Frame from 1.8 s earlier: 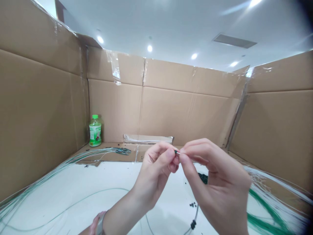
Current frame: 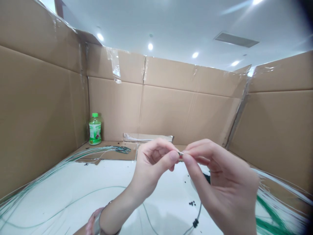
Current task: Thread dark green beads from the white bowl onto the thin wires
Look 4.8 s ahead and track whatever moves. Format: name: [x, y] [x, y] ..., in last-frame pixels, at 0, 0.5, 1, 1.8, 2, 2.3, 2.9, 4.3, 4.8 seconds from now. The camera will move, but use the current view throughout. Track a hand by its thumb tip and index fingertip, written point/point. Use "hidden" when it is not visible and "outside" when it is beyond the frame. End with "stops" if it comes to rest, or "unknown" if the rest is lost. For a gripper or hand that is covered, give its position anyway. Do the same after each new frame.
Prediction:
thin green wire with beads: [196, 223] [195, 216] [195, 221] [193, 218] [194, 216] [193, 213] [191, 219] [185, 219] [189, 218]
dark green bead: [179, 153] [179, 153] [179, 154] [179, 153] [179, 152] [177, 151] [177, 150] [173, 147] [175, 150]
left hand: [178, 152]/[177, 158] [178, 151]/[179, 156] [178, 150]/[179, 155] [180, 151]/[181, 154] [178, 153]/[184, 154] [175, 150]/[179, 154] [176, 148]/[178, 153] [171, 149]/[173, 150] [172, 152]/[176, 152]
right hand: [184, 160]/[186, 168] [185, 160]/[184, 167] [184, 160]/[185, 167] [181, 159]/[182, 167] [183, 158]/[185, 166] [182, 156]/[182, 162] stops

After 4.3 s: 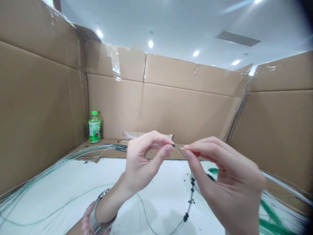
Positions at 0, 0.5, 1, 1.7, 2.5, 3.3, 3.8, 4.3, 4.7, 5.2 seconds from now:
thin green wire with beads: [186, 217] [190, 216] [192, 213] [194, 214] [187, 227] outside outside outside outside outside
left hand: [172, 147]/[174, 148] [173, 150]/[177, 151] [173, 148]/[174, 151] [173, 150]/[176, 153] [174, 157]/[174, 163] [200, 196]/[198, 203] [203, 195]/[200, 201] [190, 201]/[190, 204] [188, 193]/[189, 197] [158, 188]/[157, 190]
right hand: [187, 154]/[185, 158] [185, 154]/[183, 159] [189, 152]/[183, 158] [182, 156]/[179, 158] [181, 163]/[181, 165] [201, 210]/[198, 205] [202, 200]/[203, 202] [211, 207]/[209, 208] [206, 199]/[207, 200] [161, 188]/[161, 190]

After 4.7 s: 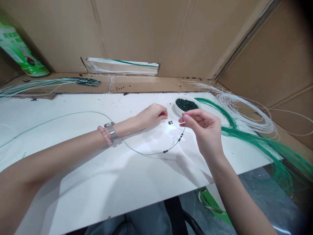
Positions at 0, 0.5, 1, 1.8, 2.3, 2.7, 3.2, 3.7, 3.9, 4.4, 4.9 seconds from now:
thin green wire with beads: [165, 151] [143, 150] [134, 156] [131, 155] [131, 155] [131, 155] [132, 155] [131, 153] [131, 155] [130, 153] [128, 157]
dark green bead: hidden [126, 112] [129, 119] [129, 122] [130, 122] [131, 122] [130, 121] [129, 119] stops
left hand: [166, 117]/[166, 120] [124, 112]/[126, 114] [128, 117]/[129, 122] [129, 119]/[130, 122] [130, 119]/[132, 123] [132, 120]/[133, 124] [128, 118]/[130, 122] [130, 120]/[130, 120] stops
right hand: [183, 116]/[184, 117] [130, 112]/[130, 114] [132, 123]/[130, 125] [133, 126]/[127, 125] [134, 126]/[127, 126] [134, 126]/[127, 129] [133, 124]/[130, 125] [132, 122]/[130, 125] [131, 121]/[131, 127] [130, 121]/[128, 124] [133, 121]/[131, 115]

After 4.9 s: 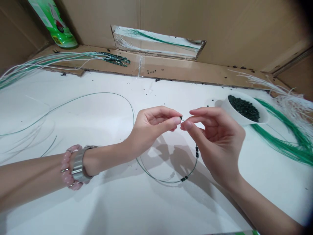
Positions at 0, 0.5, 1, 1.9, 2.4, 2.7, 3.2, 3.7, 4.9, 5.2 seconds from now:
thin green wire with beads: [184, 179] [187, 177] [187, 175] [183, 172] [186, 171] [188, 171] [184, 177] [189, 172] [256, 148] [247, 148]
left hand: [182, 120]/[184, 119] [184, 121]/[184, 124] [182, 122]/[182, 128] [183, 122]/[182, 122] [185, 122]/[185, 123] [182, 118]/[184, 120] [180, 122]/[177, 126] [200, 109]/[197, 112] [216, 126]/[211, 129] [234, 111]/[225, 113]
right hand: [185, 123]/[190, 116] [187, 127]/[199, 112] [185, 127]/[200, 106] [184, 123]/[205, 109] [184, 124]/[199, 107] [184, 122]/[199, 105] [184, 127]/[191, 106] [200, 117]/[202, 117] [303, 83]/[303, 92] [277, 91]/[272, 97]

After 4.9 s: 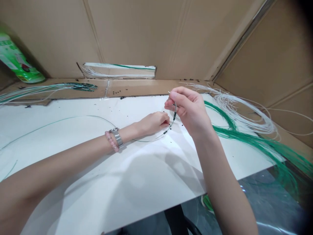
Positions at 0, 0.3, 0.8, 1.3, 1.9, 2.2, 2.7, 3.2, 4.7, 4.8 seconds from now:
thin green wire with beads: [165, 133] [162, 135] [152, 137] [150, 138] [149, 138] [149, 138] [149, 139] [145, 142] [144, 149] [145, 147]
left hand: [168, 126]/[165, 129] [168, 113]/[165, 115] [148, 107]/[149, 106] [147, 108]/[147, 110] [147, 109]/[145, 112] [147, 110]/[147, 112] [147, 109]/[147, 113] [147, 109]/[149, 111] stops
right hand: [170, 93]/[171, 98] [163, 98]/[165, 102] [152, 110]/[151, 113] [151, 113]/[150, 115] [150, 114]/[147, 115] [150, 113]/[147, 115] [151, 116]/[147, 115] [149, 112]/[148, 116] [151, 116]/[148, 116] [150, 114]/[148, 116]

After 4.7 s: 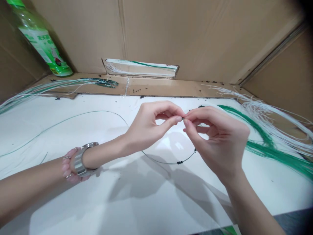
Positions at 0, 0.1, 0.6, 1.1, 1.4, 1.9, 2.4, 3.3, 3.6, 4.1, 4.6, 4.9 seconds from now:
thin green wire with beads: [179, 163] [181, 161] [181, 161] [173, 170] [172, 169] [197, 166] [209, 153] [188, 153] [188, 154] [188, 156] [188, 155] [190, 166]
dark green bead: hidden hidden hidden hidden hidden hidden hidden [186, 117] [186, 118] [186, 119] [188, 118] [191, 102]
left hand: [185, 119]/[189, 121] [185, 116]/[188, 119] [184, 115]/[185, 121] [177, 117]/[177, 123] [181, 122]/[181, 126] [192, 129]/[192, 126] [200, 122]/[193, 125] [190, 115]/[189, 117] [188, 114]/[187, 118] [189, 114]/[188, 119] [191, 118]/[190, 118] [195, 104]/[191, 107]
right hand: [187, 123]/[185, 124] [185, 121]/[186, 124] [183, 119]/[184, 120] [179, 124]/[180, 126] [180, 128]/[179, 128] [212, 109]/[211, 112] [219, 105]/[220, 111] [189, 121]/[192, 125] [187, 123]/[191, 129] [188, 123]/[191, 129] [188, 123]/[189, 130] [190, 110]/[192, 112]

